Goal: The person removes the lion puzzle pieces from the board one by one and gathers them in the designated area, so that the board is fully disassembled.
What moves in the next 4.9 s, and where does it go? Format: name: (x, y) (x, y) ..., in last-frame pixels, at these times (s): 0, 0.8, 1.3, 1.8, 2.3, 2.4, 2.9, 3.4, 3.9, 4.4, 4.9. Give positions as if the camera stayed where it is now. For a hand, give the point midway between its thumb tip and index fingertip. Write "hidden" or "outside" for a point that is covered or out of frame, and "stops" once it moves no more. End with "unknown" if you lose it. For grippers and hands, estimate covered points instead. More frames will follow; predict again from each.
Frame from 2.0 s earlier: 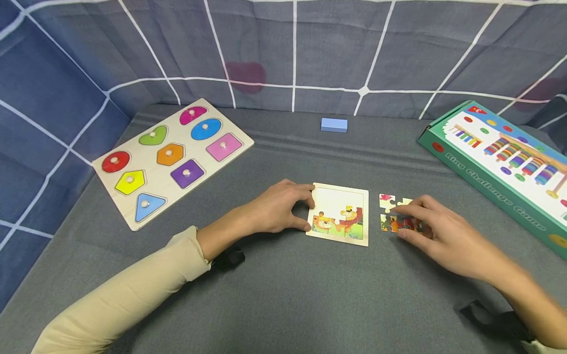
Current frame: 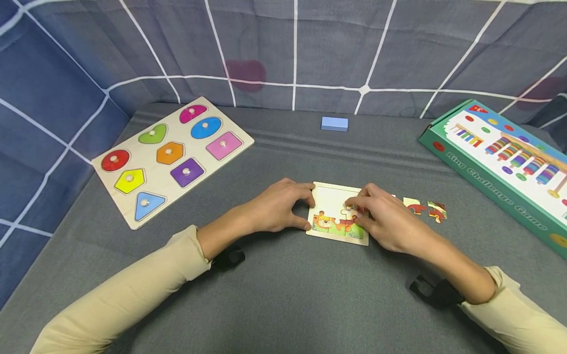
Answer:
yellow and brown edge puzzle piece: (351, 211) (361, 207) (369, 214) (383, 220) (399, 224) (402, 227) (418, 230) (439, 231) stops
right hand: (348, 214) (359, 209) (366, 217) (380, 223) (398, 226) (400, 227) (417, 232) (441, 233) (441, 235) (438, 231) (383, 234)

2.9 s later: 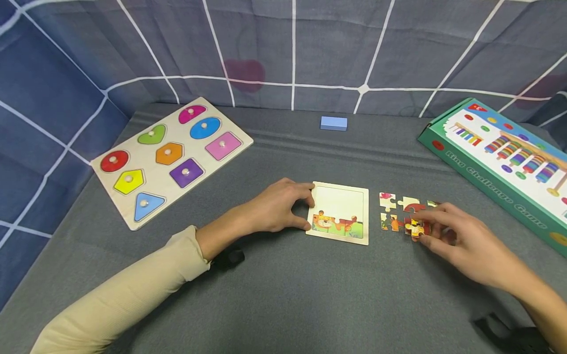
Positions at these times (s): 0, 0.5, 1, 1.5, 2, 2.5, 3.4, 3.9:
yellow and brown edge puzzle piece: (418, 229) (439, 231) stops
right hand: (417, 231) (441, 232) (441, 235) (438, 231) (382, 233) (333, 227) (322, 225) (321, 226)

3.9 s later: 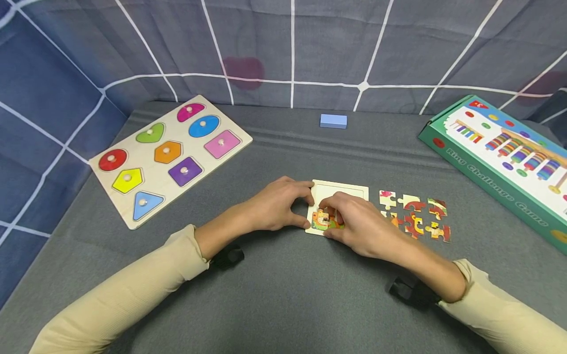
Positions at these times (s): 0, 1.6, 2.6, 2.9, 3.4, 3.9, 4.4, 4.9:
orange cub face corner puzzle piece: (322, 217) (362, 228) (389, 245) stops
right hand: (321, 225) (362, 234) (389, 247) (391, 246) (391, 247) (390, 245) (357, 235) (333, 233)

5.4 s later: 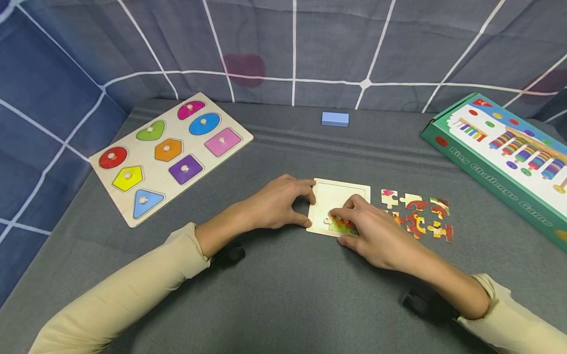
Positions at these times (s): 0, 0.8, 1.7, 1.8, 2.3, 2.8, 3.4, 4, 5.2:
orange and green edge puzzle piece: (339, 224) (339, 224) (347, 224) (349, 223) (373, 232) (396, 241) (417, 247) stops
right hand: (332, 230) (333, 230) (342, 229) (344, 228) (367, 234) (389, 246) (414, 250) (418, 255) (408, 249)

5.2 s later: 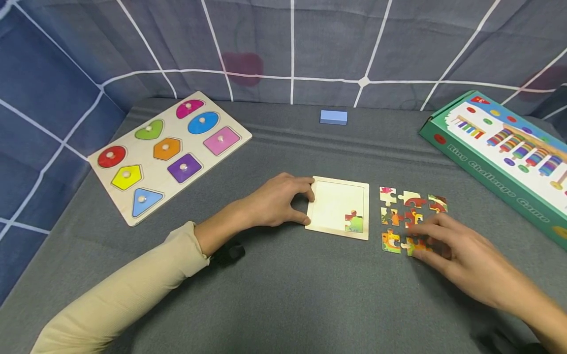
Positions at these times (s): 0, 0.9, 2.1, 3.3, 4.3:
green corner puzzle piece: (354, 223) (354, 224) (357, 223) (373, 225) (412, 237)
right hand: (407, 246) (350, 228) (347, 228) (364, 231) (401, 242)

